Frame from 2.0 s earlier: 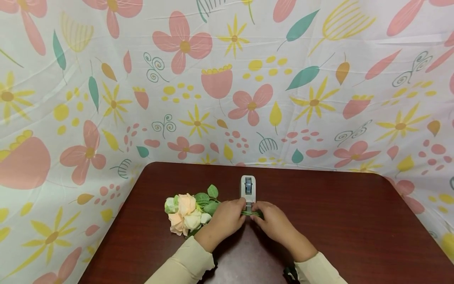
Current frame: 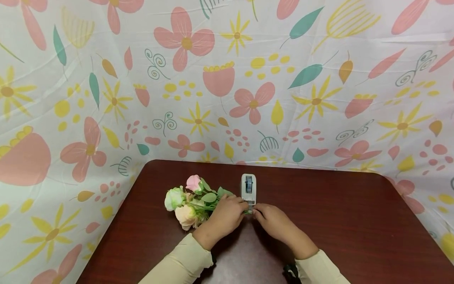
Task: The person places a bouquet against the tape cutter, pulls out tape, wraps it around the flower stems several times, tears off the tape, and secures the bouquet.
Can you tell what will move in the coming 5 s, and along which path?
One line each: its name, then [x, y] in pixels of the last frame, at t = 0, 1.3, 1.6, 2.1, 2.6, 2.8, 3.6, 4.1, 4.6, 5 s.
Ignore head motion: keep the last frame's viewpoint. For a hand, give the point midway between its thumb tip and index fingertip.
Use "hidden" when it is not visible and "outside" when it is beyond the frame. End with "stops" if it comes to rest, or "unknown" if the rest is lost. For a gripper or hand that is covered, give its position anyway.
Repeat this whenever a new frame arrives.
bouquet of roses: [198, 203] [198, 199] [198, 200] [199, 204] [199, 206] [199, 207] [198, 212] stops

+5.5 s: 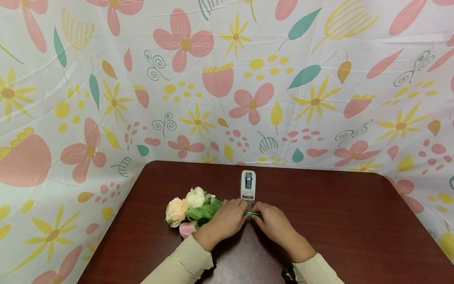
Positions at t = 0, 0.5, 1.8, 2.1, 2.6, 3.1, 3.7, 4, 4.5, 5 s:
bouquet of roses: [198, 211] [198, 210] [197, 206] [197, 204] [197, 201] stops
left hand: [253, 215] [255, 214] [255, 208] [253, 206] [254, 207] [252, 207] [253, 204] stops
right hand: [259, 215] [260, 214] [260, 210] [261, 209] [260, 208] [259, 205] [260, 205] [259, 204] stops

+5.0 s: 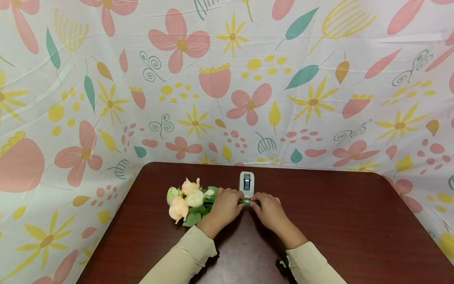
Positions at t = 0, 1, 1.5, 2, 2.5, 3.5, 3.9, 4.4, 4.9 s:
bouquet of roses: [196, 201] [195, 204] [195, 206] [194, 210] [192, 211] [193, 208] [193, 206] stops
left hand: [252, 203] [250, 207] [249, 211] [249, 215] [248, 215] [250, 218] [250, 216] [251, 215] [252, 212]
right hand: [258, 203] [257, 207] [258, 211] [258, 215] [258, 216] [258, 216] [257, 214] stops

